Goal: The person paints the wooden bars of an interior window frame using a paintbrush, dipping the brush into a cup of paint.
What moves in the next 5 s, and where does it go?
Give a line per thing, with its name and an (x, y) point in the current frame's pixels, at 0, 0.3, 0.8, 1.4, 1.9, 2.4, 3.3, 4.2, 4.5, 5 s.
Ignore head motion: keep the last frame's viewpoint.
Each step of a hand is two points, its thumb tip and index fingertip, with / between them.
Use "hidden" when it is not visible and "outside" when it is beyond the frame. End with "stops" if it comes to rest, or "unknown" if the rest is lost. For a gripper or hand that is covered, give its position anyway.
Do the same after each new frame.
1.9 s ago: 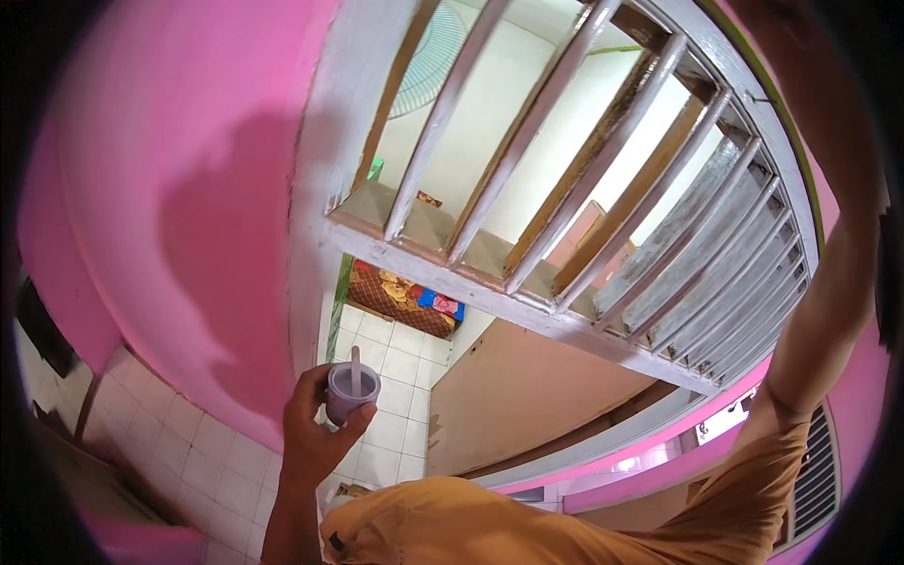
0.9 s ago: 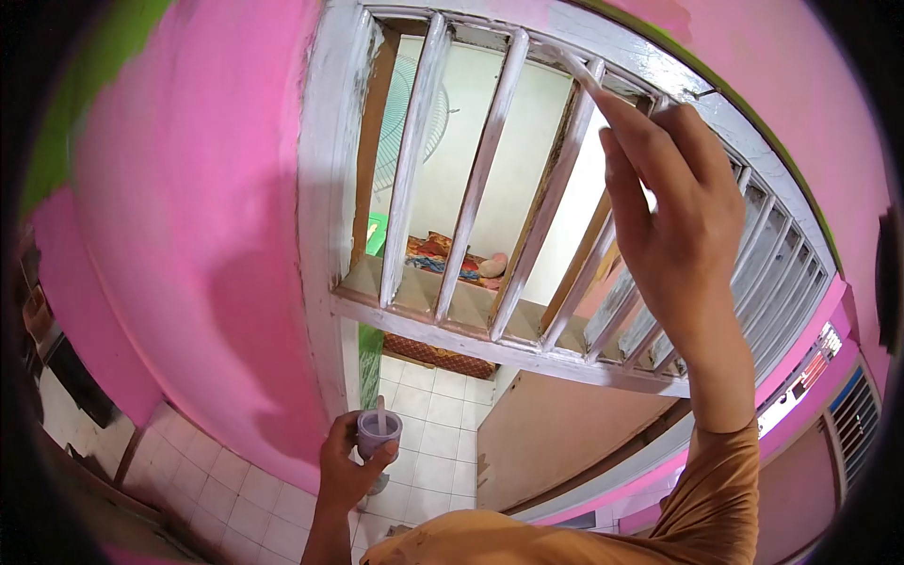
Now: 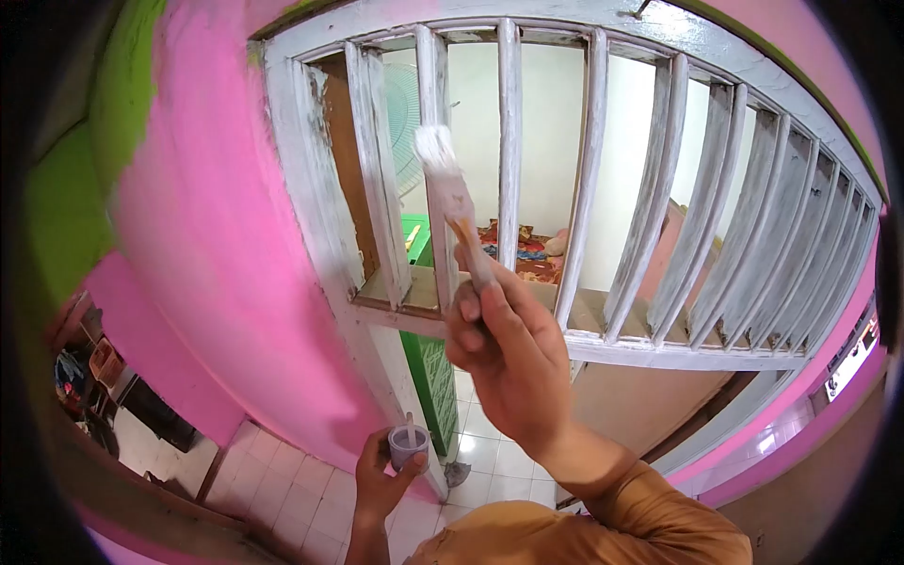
small plastic paint cup with stir stick: (410, 448) (397, 459) (389, 466) (394, 463) (393, 465) (397, 466) hidden (409, 466) (415, 462) (431, 459)
paintbrush with red-tipped handle: (458, 219) (457, 164) (455, 98) (460, 78) (449, 87) (462, 76) (452, 125) (458, 90) (568, 142) (575, 76)
left hand: (423, 455)/(398, 431) (413, 466)/(386, 442) (403, 474)/(379, 454) (407, 473)/(381, 450) stops
right hand: (496, 285)/(465, 247) (469, 223)/(434, 195) (476, 119)/(440, 147) (460, 95)/(444, 107) (437, 137)/(437, 105) (461, 87)/(450, 125) (447, 160)/(428, 175) (476, 144)/(438, 118) (585, 222)/(551, 150) (585, 101)/(566, 129)

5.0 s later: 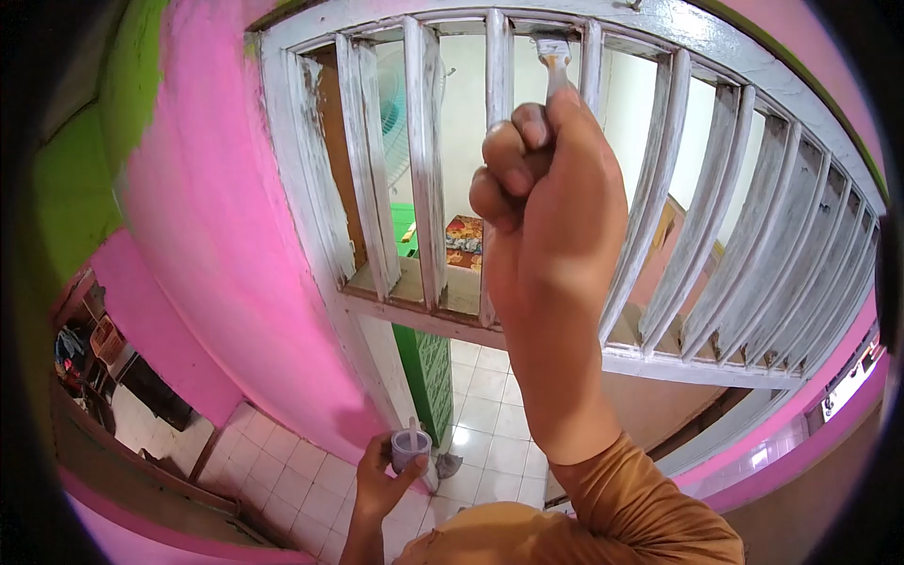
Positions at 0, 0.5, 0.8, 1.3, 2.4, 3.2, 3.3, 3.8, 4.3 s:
small plastic paint cup with stir stick: (411, 452) (403, 452) (407, 451) (413, 446) (530, 442) (556, 441) (549, 439) (518, 435) (492, 432)
paintbrush with red-tipped handle: (557, 68) (554, 93) (551, 71) (577, 120) (680, 424) (647, 445) (632, 443) (585, 423) (559, 413)
left hand: (424, 461)/(401, 439) (414, 461)/(393, 438) (417, 459)/(397, 436) (426, 454)/(404, 432) (534, 460)/(529, 429) (556, 461)/(558, 425) (551, 458)/(551, 424) (526, 451)/(516, 419) (505, 446)/(486, 413)
right hand: (568, 95)/(545, 125) (548, 148)/(524, 189) (544, 96)/(529, 138) (597, 213)/(573, 152) (703, 455)/(698, 431) (677, 462)/(666, 452) (665, 457)/(653, 449) (620, 427)/(605, 426) (596, 414)/(585, 410)

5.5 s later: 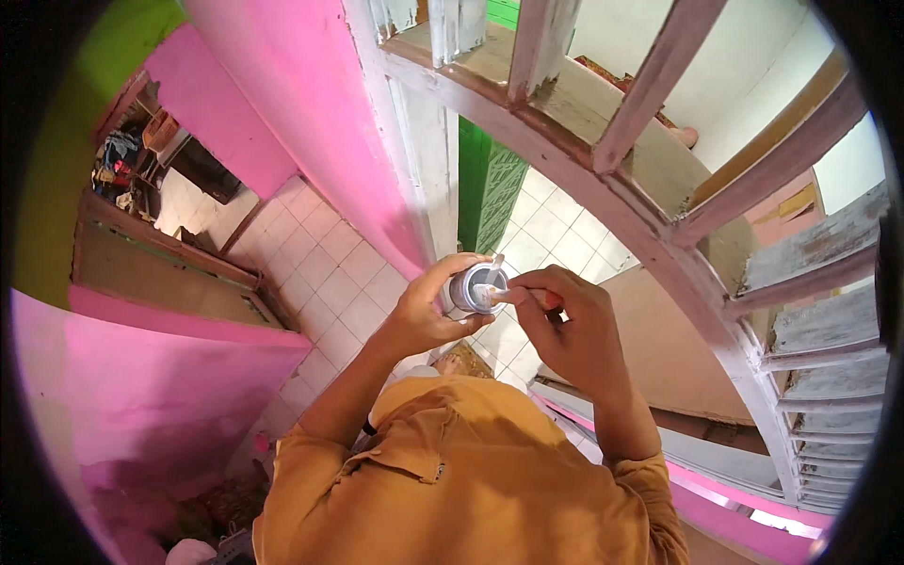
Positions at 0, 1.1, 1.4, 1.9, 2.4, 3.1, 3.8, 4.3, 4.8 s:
small plastic paint cup with stir stick: (476, 290) (460, 267) (446, 252) (428, 120) (371, 168) (365, 211) (361, 229) (366, 226) (368, 219)
paintbrush with red-tipped handle: (508, 295) (533, 276) (536, 277) (623, 34) outside hidden hidden hidden hidden
left hand: (488, 321)/(486, 259) (472, 302)/(456, 234) (456, 297)/(441, 214) (458, 151)/(428, 68) (393, 187)/(373, 132) (380, 227)/(364, 183) (376, 248)/(360, 203) (379, 245)/(363, 200) (380, 238)/(366, 194)
right hand: (522, 299)/(521, 289) (608, 285)/(584, 281) (619, 310)/(600, 290) (794, 193)/(737, 116) outside unknown

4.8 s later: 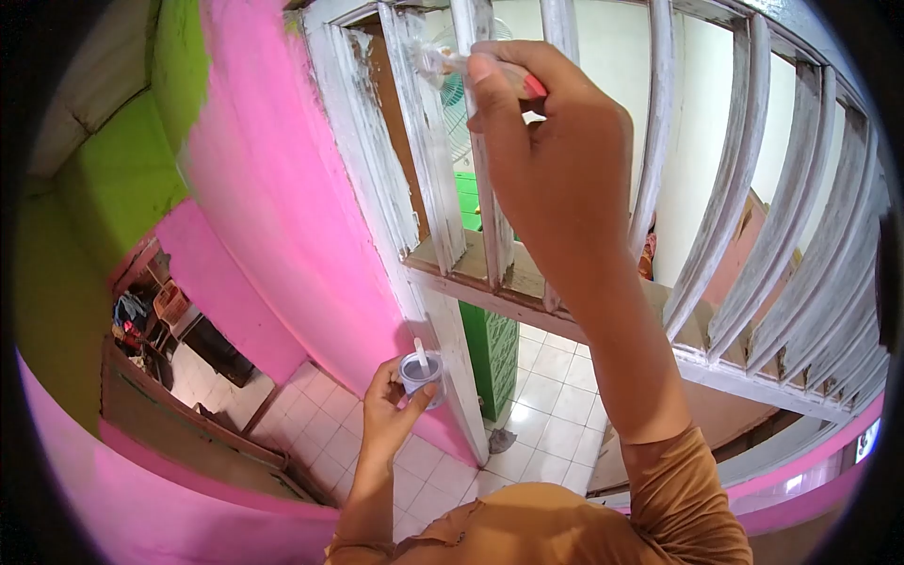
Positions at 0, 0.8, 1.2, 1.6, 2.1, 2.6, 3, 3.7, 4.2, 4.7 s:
small plastic paint cup with stir stick: (421, 376) (414, 382) (397, 395) (393, 398) (403, 394) (401, 396) (395, 399) (391, 401) stops
paintbrush with red-tipped handle: (460, 65) (431, 126) (367, 126) (343, 119) (356, 138) (329, 91) (333, 67) (369, 192) (373, 205) (379, 229)
left hand: (432, 386)/(415, 361) (426, 393)/(407, 368) (409, 402)/(393, 381) (405, 407)/(390, 385) (413, 404)/(397, 381) (413, 408)/(395, 381) (407, 411)/(387, 384) (402, 411)/(383, 385) stops
right hand: (497, 69)/(491, 84) (458, 161)/(462, 143) (380, 137)/(390, 128) (353, 110)/(364, 107) (364, 116)/(376, 124) (344, 99)/(355, 90) (336, 54)/(360, 60) (370, 181)/(388, 185) (377, 201)/(392, 202) (384, 226)/(396, 226)

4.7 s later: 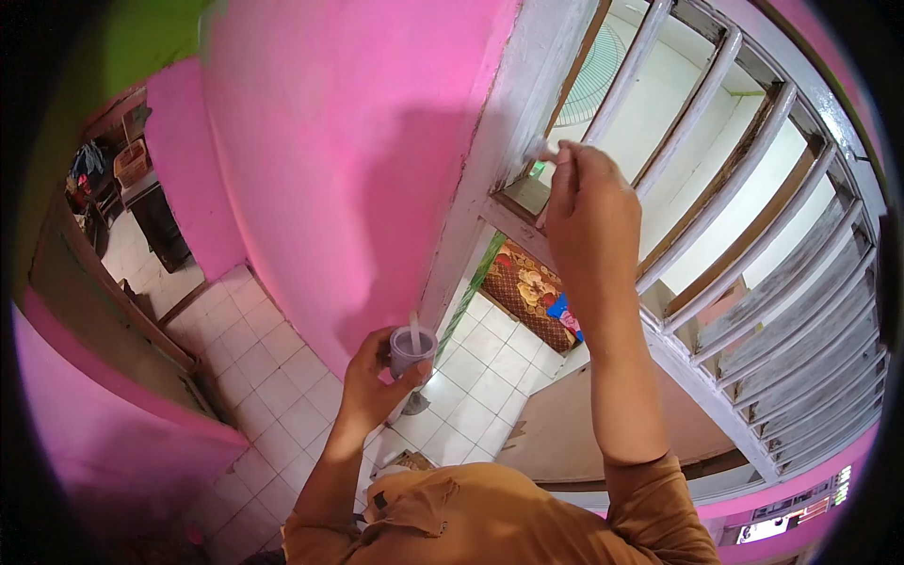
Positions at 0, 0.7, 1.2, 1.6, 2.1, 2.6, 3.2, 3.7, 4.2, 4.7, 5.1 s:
small plastic paint cup with stir stick: (412, 350) (409, 356) (406, 361) (411, 364) (412, 365) (419, 363) (428, 362) (434, 363) (443, 367) (452, 367) (461, 366)
paintbrush with red-tipped handle: (548, 154) (532, 187) (531, 199) (524, 206) (535, 205) (513, 202) (527, 218) (575, 247) (571, 249) (620, 278) (615, 269)
left hand: (426, 366)/(405, 331) (423, 372)/(402, 336) (422, 377)/(399, 343) (425, 379)/(405, 344) (426, 379)/(404, 344) (434, 379)/(415, 342) (442, 377)/(422, 343) (449, 378)/(429, 343) (456, 381)/(436, 346) (467, 383)/(447, 349) (473, 381)/(454, 346)
right hand: (567, 155)/(564, 161) (564, 185)/(555, 194) (563, 203)/(562, 209) (552, 205)/(556, 210) (563, 202)/(571, 198) (547, 201)/(544, 191) (566, 229)/(568, 218) (611, 258)/(614, 247) (607, 265)/(609, 250) (661, 306)/(661, 291) (654, 292)/(658, 279)

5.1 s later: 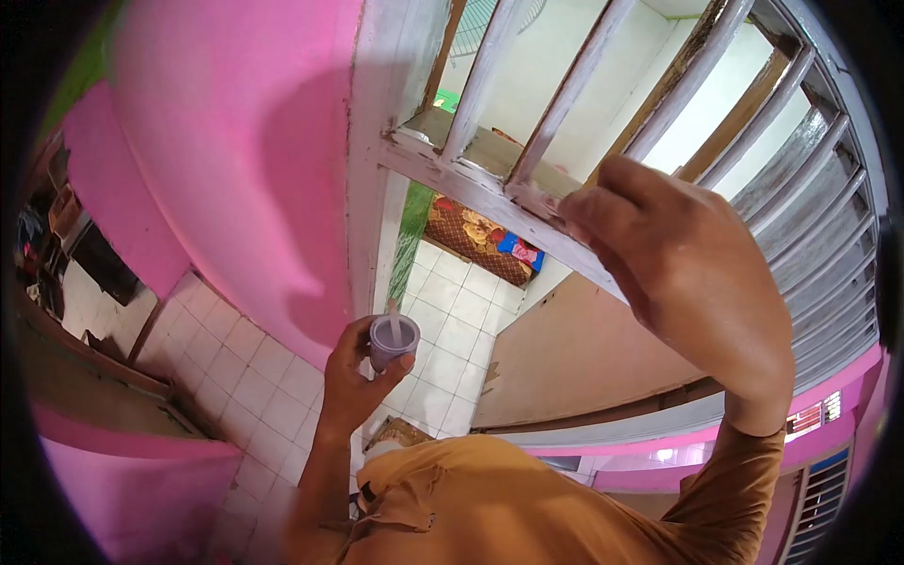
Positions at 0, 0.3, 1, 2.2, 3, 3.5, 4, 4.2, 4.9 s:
small plastic paint cup with stir stick: (394, 342) (391, 343) (371, 352) (468, 350) (509, 361) (522, 366) (554, 386) (552, 385) (566, 389)
paintbrush with red-tipped handle: (545, 205) (551, 212) (508, 224) (653, 339) (643, 349) (710, 395) (760, 432) (736, 418) (759, 429)
left hand: (410, 357)/(382, 320) (408, 358)/(378, 320) (389, 366)/(359, 330) (477, 369)/(465, 328) (511, 384)/(513, 343) (524, 384)/(522, 349) (554, 402)/(556, 371) (552, 402)/(554, 369) (563, 405)/(570, 373)
right hand: (606, 229)/(610, 212) (610, 241)/(613, 217) (535, 243)/(528, 223) (669, 382)/(675, 365) (607, 404)/(636, 375) (706, 425)/(717, 415) (753, 446)/(757, 441) (732, 442)/(736, 435) (750, 445)/(754, 438)

